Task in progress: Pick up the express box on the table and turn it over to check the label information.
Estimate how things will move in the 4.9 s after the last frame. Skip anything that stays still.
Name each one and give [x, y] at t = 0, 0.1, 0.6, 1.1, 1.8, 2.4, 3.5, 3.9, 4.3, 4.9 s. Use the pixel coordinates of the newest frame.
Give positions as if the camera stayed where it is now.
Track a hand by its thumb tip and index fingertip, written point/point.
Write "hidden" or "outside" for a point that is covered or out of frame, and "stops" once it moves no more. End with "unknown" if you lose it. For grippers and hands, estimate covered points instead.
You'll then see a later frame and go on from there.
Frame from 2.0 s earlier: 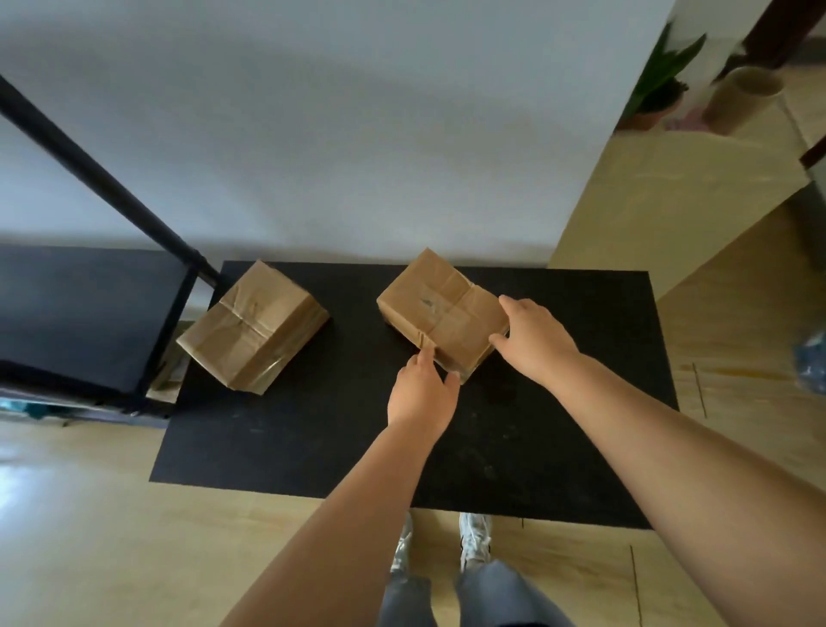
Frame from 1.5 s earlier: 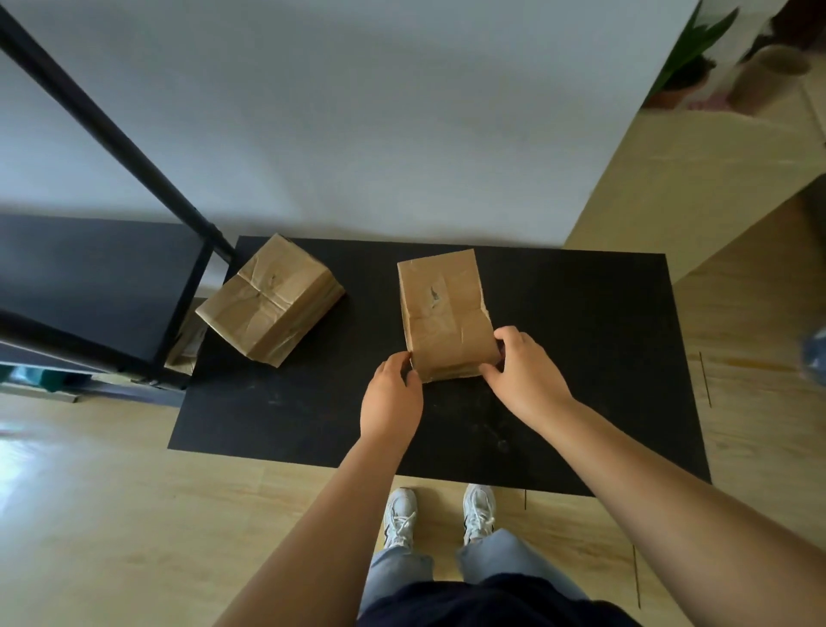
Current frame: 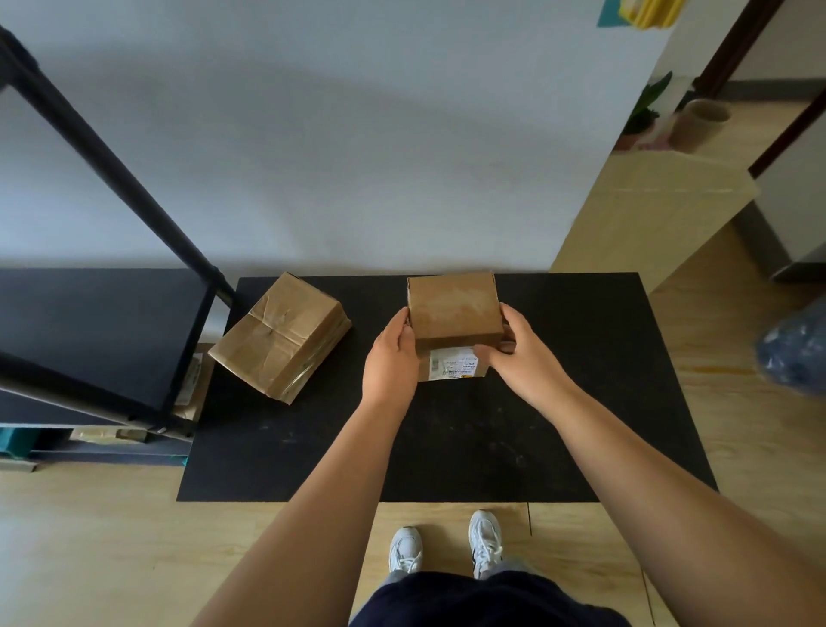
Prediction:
brown cardboard express box with white label: [454, 323] [454, 322] [455, 324] [453, 372] [461, 371] [462, 358] [460, 374] [459, 382] [468, 363] [477, 309]
left hand: [403, 324]/[401, 304] [402, 325]/[403, 309] [416, 347]/[425, 340] [423, 385]/[417, 368] [415, 381]/[423, 334] [433, 395]/[433, 372] [440, 389]/[410, 382] [430, 380]/[407, 373] [435, 358]/[411, 351] [418, 309]/[406, 284]
right hand: [474, 345]/[497, 301] [477, 342]/[500, 304] [491, 333]/[491, 338] [486, 384]/[487, 343] [498, 379]/[509, 348] [494, 383]/[506, 355] [480, 385]/[498, 360] [482, 390]/[505, 370] [502, 358]/[509, 360] [542, 303]/[539, 281]

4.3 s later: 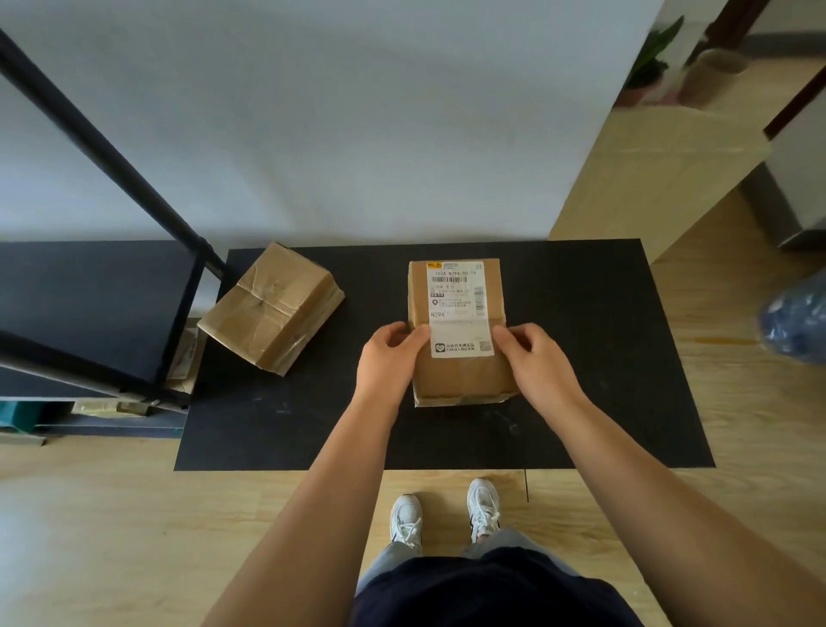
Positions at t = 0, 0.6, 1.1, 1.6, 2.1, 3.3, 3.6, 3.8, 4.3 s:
brown cardboard express box with white label: [460, 331] [462, 270] [460, 256] [464, 241] [452, 244] [548, 189] [554, 192] [557, 199] [447, 261]
left hand: [426, 326]/[402, 321] [401, 271]/[389, 246] [390, 265]/[377, 223] [387, 255]/[375, 207] [362, 225]/[370, 238] [432, 224]/[400, 188] [435, 228]/[404, 191] [440, 236]/[411, 199] [385, 285]/[341, 259]
right hand: [495, 326]/[502, 329] [531, 263]/[529, 240] [534, 257]/[536, 231] [548, 244]/[544, 220] [546, 224]/[538, 233] [683, 177]/[675, 152] [690, 182]/[679, 157] [694, 192]/[678, 165] [535, 218]/[521, 213]

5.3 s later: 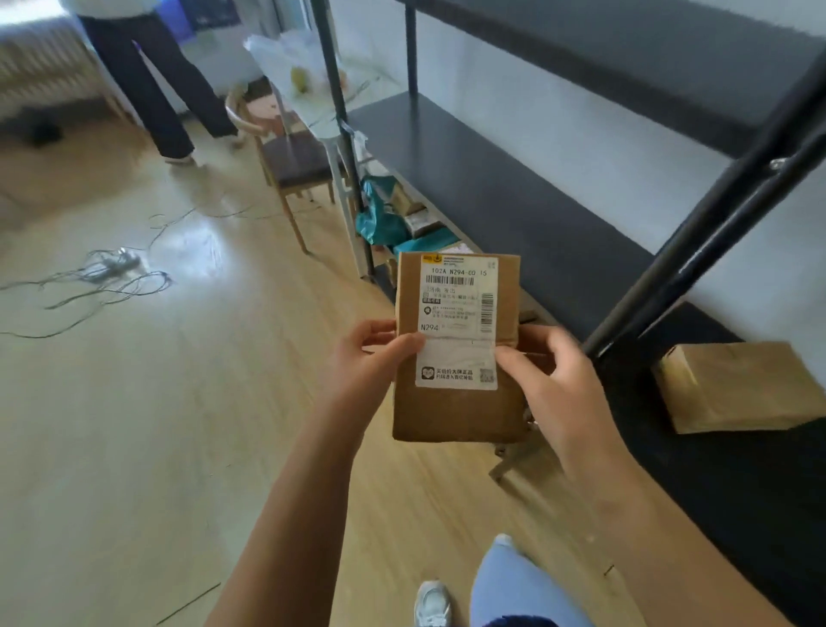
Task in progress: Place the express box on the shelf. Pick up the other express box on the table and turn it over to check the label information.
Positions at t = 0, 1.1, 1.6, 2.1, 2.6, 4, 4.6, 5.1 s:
brown cardboard express box with white label: [458, 346] [245, 142] [243, 57] outside outside outside hidden hidden
left hand: [419, 336]/[407, 327] [208, 121]/[214, 141] [217, 43]/[223, 54] outside outside outside [335, 159]/[391, 123] [440, 333]/[509, 313]
right hand: [498, 338]/[508, 324] [255, 124]/[267, 124] [246, 41]/[261, 42] outside outside outside [337, 199]/[365, 201] [454, 373]/[486, 396]

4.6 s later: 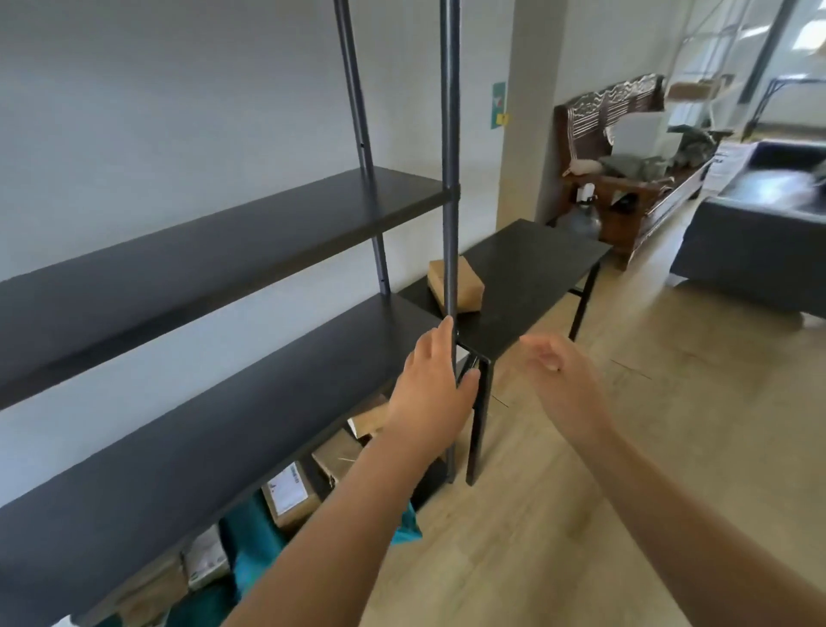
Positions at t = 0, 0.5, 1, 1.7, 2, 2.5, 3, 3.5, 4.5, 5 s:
brown taped cardboard express box with white label: [458, 284] [458, 284] [458, 284] [453, 285] [449, 297] [466, 299] [469, 295] [480, 282] [483, 284] [492, 280]
left hand: [478, 365]/[450, 309] [565, 323]/[536, 294] [537, 270]/[518, 256] [479, 263]/[463, 257] [456, 275]/[443, 275] [474, 278]/[462, 284] [480, 272]/[471, 277] [496, 257]/[479, 258] [496, 258]/[490, 254] [508, 259]/[485, 265]
right hand: [525, 355]/[517, 337] [590, 308]/[587, 304] [574, 256]/[571, 254] [516, 250]/[510, 247] [491, 265]/[483, 263] [495, 267]/[489, 266] [501, 266]/[497, 271] [506, 248]/[500, 251] [513, 254]/[506, 259] [518, 242]/[515, 250]

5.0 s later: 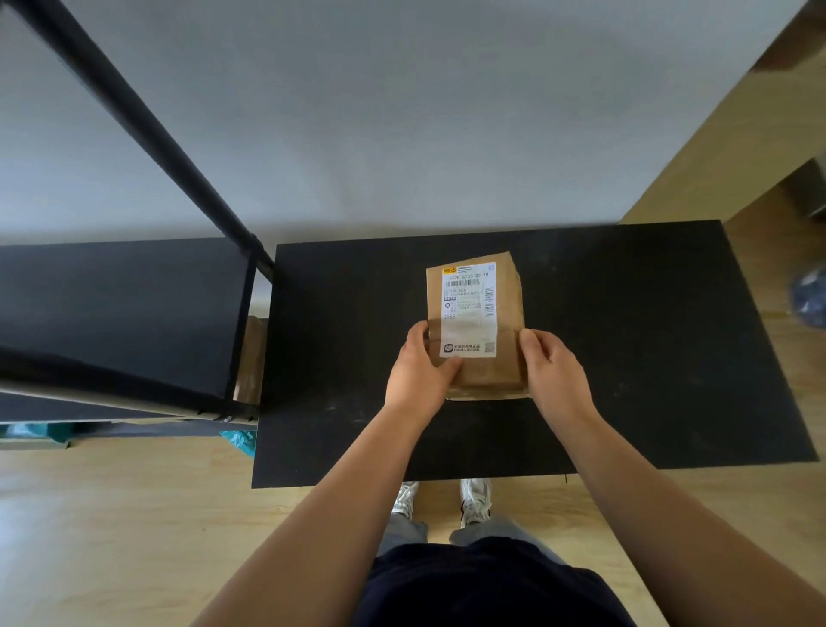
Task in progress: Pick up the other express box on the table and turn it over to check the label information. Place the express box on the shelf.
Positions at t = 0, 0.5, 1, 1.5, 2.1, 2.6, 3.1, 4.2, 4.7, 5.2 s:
brown taped cardboard express box with white label: [476, 326] [492, 333] [492, 335] [473, 293] [453, 192] [483, 167] [509, 129] [494, 187] [432, 295] [138, 599]
left hand: [459, 353]/[424, 319] [461, 341]/[437, 320] [465, 347]/[456, 343] [425, 292]/[425, 303] [388, 218]/[380, 203] [395, 209]/[388, 153] [397, 177]/[383, 113] [400, 150]/[406, 177] [342, 317]/[333, 303] outside
right hand: [525, 330]/[525, 330] [520, 346]/[539, 334] [509, 347]/[521, 344] [501, 297]/[515, 295] [518, 211]/[520, 190] [559, 210]/[573, 155] [604, 198]/[618, 123] [613, 185]/[577, 165] [502, 310]/[508, 271] outside/[161, 617]

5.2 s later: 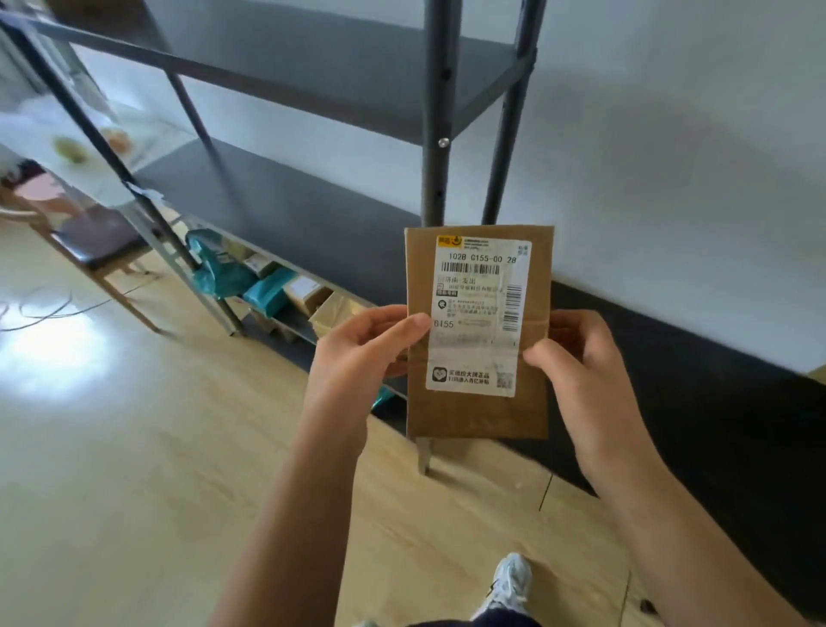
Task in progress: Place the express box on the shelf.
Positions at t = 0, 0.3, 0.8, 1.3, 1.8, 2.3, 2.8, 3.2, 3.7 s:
brown taped cardboard express box with white label: [478, 332] [219, 397] [46, 344] outside outside [64, 150] [126, 148] [141, 147] [150, 132]
left hand: [423, 317]/[421, 317] [150, 396]/[160, 409] outside/[3, 366] outside outside [38, 146]/[53, 157] [109, 140]/[126, 148] [112, 151]/[132, 155] [127, 139]/[143, 143]
right hand: [523, 339]/[532, 321] [267, 392]/[280, 367] [68, 328]/[92, 313] outside/[7, 238] outside [71, 149]/[88, 155] [126, 145]/[141, 149] [132, 162]/[162, 166] [141, 148]/[167, 153]

